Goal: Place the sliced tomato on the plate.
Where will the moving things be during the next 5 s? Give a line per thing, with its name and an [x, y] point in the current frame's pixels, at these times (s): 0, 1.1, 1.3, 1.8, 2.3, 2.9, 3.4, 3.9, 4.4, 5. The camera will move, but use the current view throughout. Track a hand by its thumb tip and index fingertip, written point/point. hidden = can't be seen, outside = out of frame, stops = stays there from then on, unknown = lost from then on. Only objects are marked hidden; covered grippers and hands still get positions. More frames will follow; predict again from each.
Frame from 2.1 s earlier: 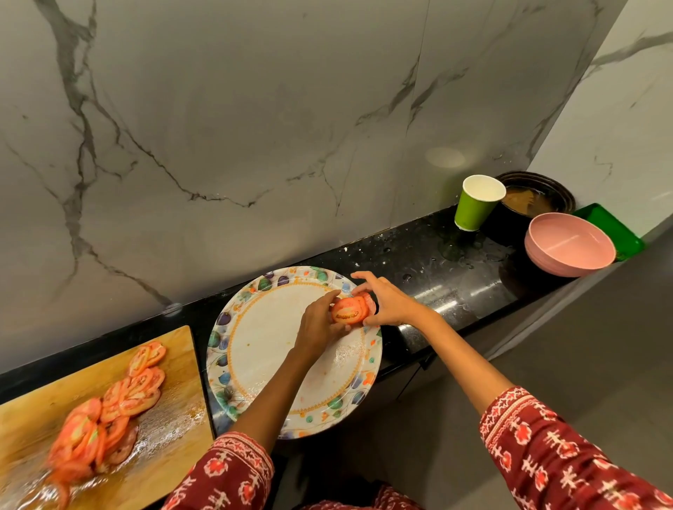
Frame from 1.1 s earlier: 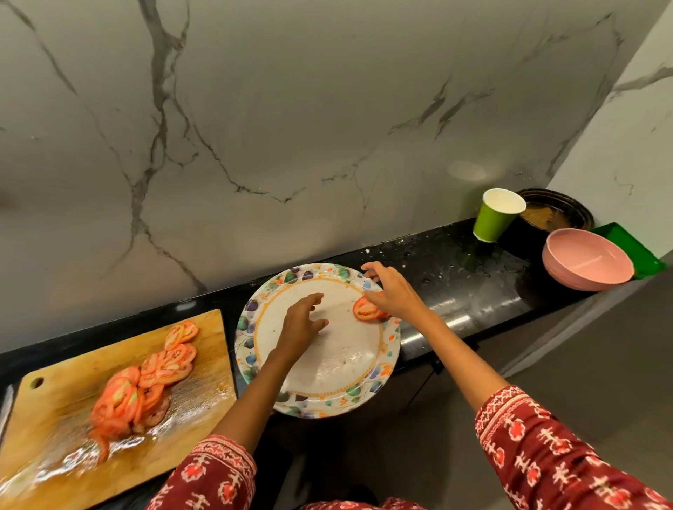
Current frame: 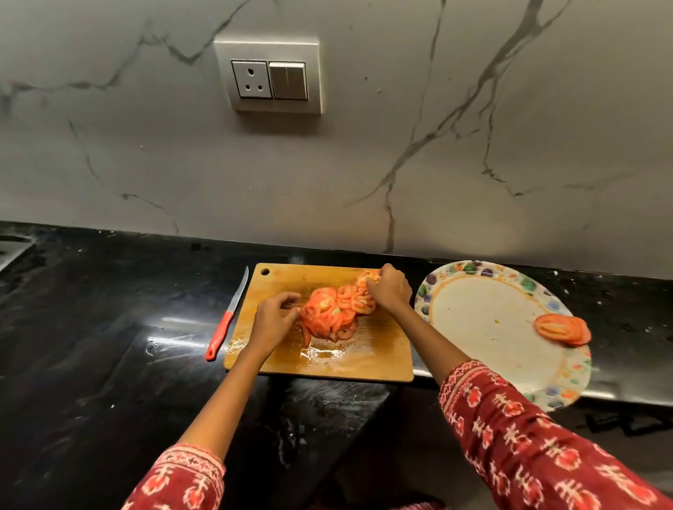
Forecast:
thin tomato slice: [368, 279] [337, 278] [334, 281] [312, 271] [331, 273] [478, 295] [552, 319] [547, 322] hidden hidden
round tomato slice: hidden [361, 275] [361, 275] [363, 275] [377, 281] [548, 302] [608, 306] [594, 305] [573, 314] [566, 326]
left hand: [299, 310]/[299, 295] [327, 276]/[328, 266] [323, 279]/[324, 277] [308, 273]/[308, 271] [326, 274]/[328, 270] [468, 291]/[471, 288] [548, 309]/[547, 307] [537, 309]/[539, 309] [529, 305]/[531, 295] [555, 337]/[541, 299]
right hand: [369, 277]/[380, 272] [338, 271]/[333, 260] [332, 269]/[329, 259] [360, 277]/[370, 264] [378, 279]/[381, 272] [555, 300]/[557, 302] [615, 303]/[620, 304] [598, 301]/[602, 299] [581, 313]/[584, 307] [590, 321]/[578, 309]

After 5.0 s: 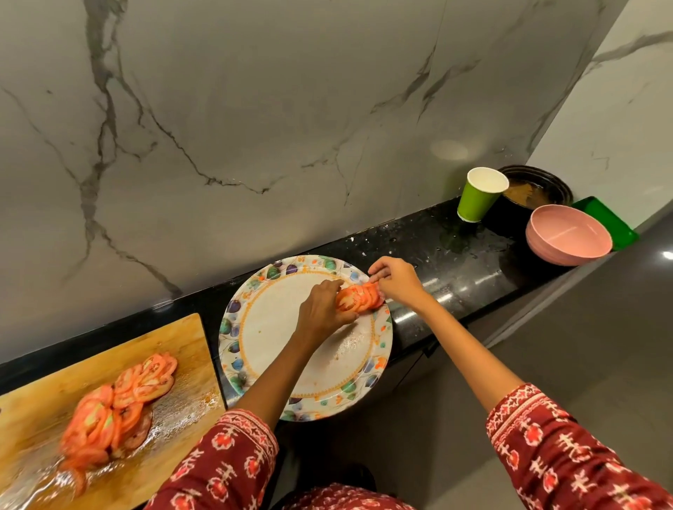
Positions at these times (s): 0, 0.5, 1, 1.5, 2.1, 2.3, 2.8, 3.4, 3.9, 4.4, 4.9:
left hand: [361, 312]/[342, 278] [366, 311]/[352, 272] [371, 307]/[354, 272] [367, 310]/[352, 274] [368, 308]/[359, 274] [362, 309]/[355, 275] [371, 312]/[357, 272] [372, 310]/[358, 271] [375, 306]/[361, 268] [346, 298]/[331, 269] [200, 358]/[197, 337]
right hand: [381, 282]/[370, 276] [364, 312]/[356, 276] [361, 308]/[357, 271] [362, 307]/[357, 270] [364, 306]/[360, 271] [364, 305]/[361, 271] [373, 308]/[366, 267] [376, 307]/[369, 263] [379, 305]/[375, 265] [396, 284]/[392, 265] [291, 320]/[284, 311]

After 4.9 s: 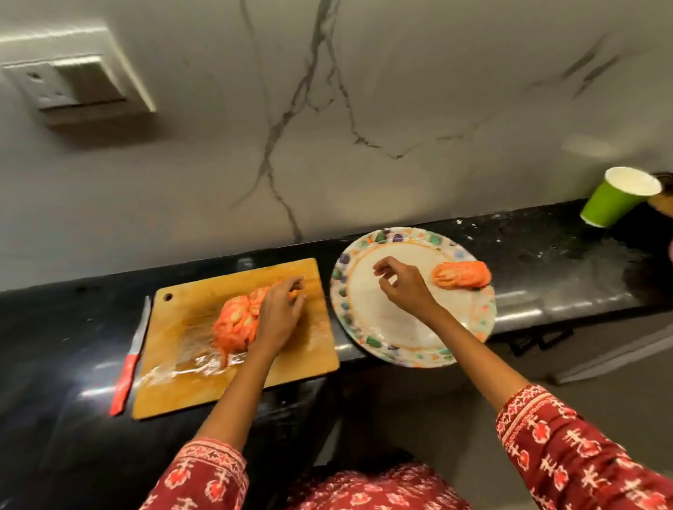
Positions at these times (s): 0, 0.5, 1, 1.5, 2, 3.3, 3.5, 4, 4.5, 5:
tomato slice with pale core: hidden hidden hidden hidden hidden [255, 308] [254, 307] [256, 307] [257, 297] [320, 294]
ring-shaped tomato slice: hidden hidden hidden hidden hidden [208, 315] [207, 313] [199, 307] [216, 298] [284, 300]
left hand: [301, 295]/[300, 278] [190, 328]/[189, 307] [189, 332]/[187, 314] [192, 326]/[190, 307] [205, 321]/[211, 298] [190, 319]/[190, 301] [189, 316]/[192, 303] [187, 308]/[189, 303] [201, 301]/[203, 294] [273, 296]/[275, 291]
right hand: [382, 280]/[376, 271] [256, 309]/[252, 296] [230, 327]/[232, 317] [235, 323]/[232, 319] [228, 327]/[227, 321] [254, 300]/[250, 293] [255, 299]/[251, 291] [253, 296]/[248, 291] [265, 286]/[259, 280] [330, 286]/[324, 278]

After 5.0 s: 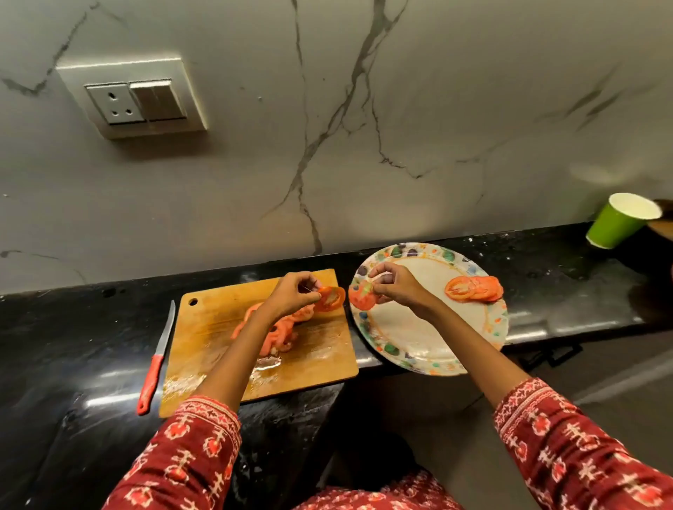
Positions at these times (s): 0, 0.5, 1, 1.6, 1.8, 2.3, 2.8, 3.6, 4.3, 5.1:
stack of tomato slices: [474, 289] [474, 289] [474, 289] [483, 283] [475, 284] [480, 284] [477, 285] [485, 283] [490, 283] [492, 280]
tomato slice with pale core: [364, 295] [454, 282] [463, 288] [469, 288] hidden hidden hidden hidden hidden hidden
ring-shaped tomato slice: [329, 299] [410, 291] [433, 291] [457, 291] hidden hidden hidden hidden hidden hidden
left hand: [319, 294]/[322, 289] [403, 285]/[405, 280] [430, 276]/[435, 276] [469, 304]/[457, 267] [471, 300]/[463, 263] [474, 304]/[467, 265] [474, 302]/[460, 265] [478, 301]/[465, 269] [479, 299]/[469, 269] [487, 297]/[476, 269]
right hand: [374, 288]/[369, 280] [461, 281]/[460, 266] [475, 272]/[475, 268] [485, 279]/[482, 264] [473, 296]/[464, 263] [473, 299]/[472, 258] [466, 299]/[468, 262] [476, 299]/[475, 257] [491, 298]/[488, 256] [488, 296]/[487, 258]

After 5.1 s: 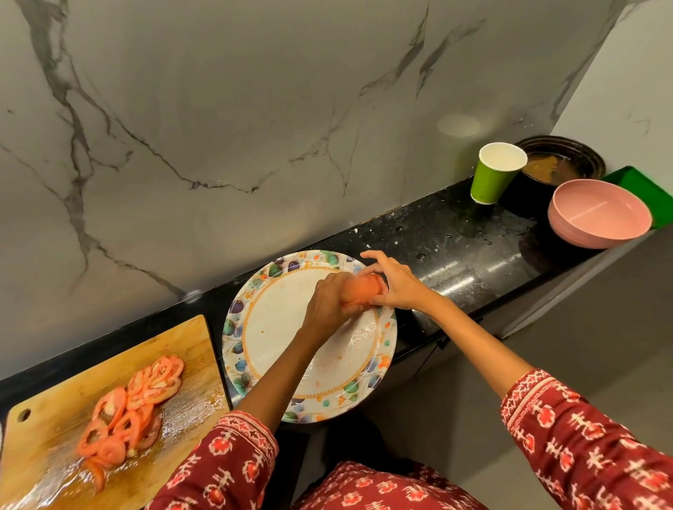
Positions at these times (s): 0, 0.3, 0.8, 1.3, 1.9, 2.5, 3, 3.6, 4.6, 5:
left hand: [367, 304]/[352, 273] [364, 305]/[348, 274] [361, 307]/[344, 277] [362, 306]/[345, 275] [360, 306]/[345, 277] [361, 305]/[344, 271] [367, 302]/[353, 274] [346, 312]/[322, 273] [346, 311]/[328, 280] [356, 310]/[335, 274]
right hand: [367, 303]/[360, 259] [367, 304]/[361, 255] [359, 304]/[350, 261] [359, 299]/[349, 260] [361, 283]/[350, 258] [376, 273]/[371, 244] [375, 299]/[371, 258] [378, 295]/[379, 258] [372, 301]/[363, 263] [375, 300]/[367, 256]

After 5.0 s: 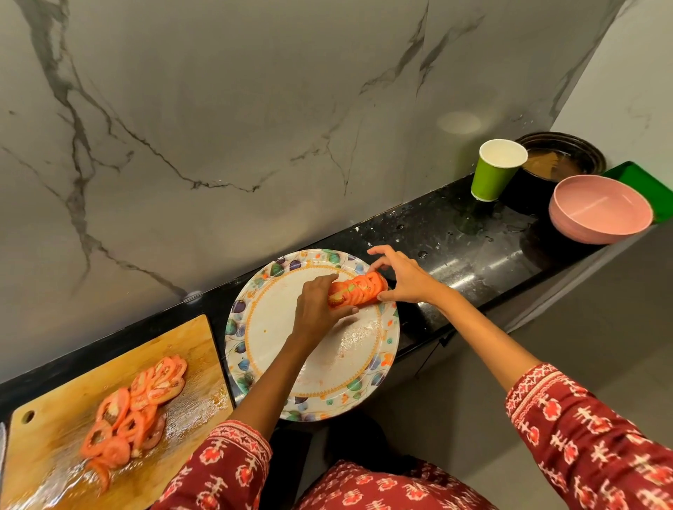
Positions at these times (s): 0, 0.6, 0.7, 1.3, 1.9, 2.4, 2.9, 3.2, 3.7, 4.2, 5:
stack of tomato slices: [357, 290] [367, 286] [366, 285] [358, 290] [352, 293] [351, 292] [373, 280] stops
left hand: [359, 308]/[337, 272] [385, 298]/[364, 263] [384, 298]/[364, 265] [365, 310]/[341, 264] [349, 312]/[328, 272] [341, 315]/[321, 279] [251, 353]/[242, 330] [120, 419]/[110, 400] [66, 455]/[58, 435] [83, 444]/[78, 429] [127, 413]/[134, 398]
right hand: [378, 298]/[369, 254] [378, 295]/[367, 251] [379, 295]/[367, 249] [380, 298]/[368, 249] [368, 301]/[356, 260] [355, 287]/[356, 251] [296, 320]/[292, 302] [202, 371]/[195, 352] [149, 402]/[137, 381] [151, 381]/[160, 367] [157, 371]/[157, 375]

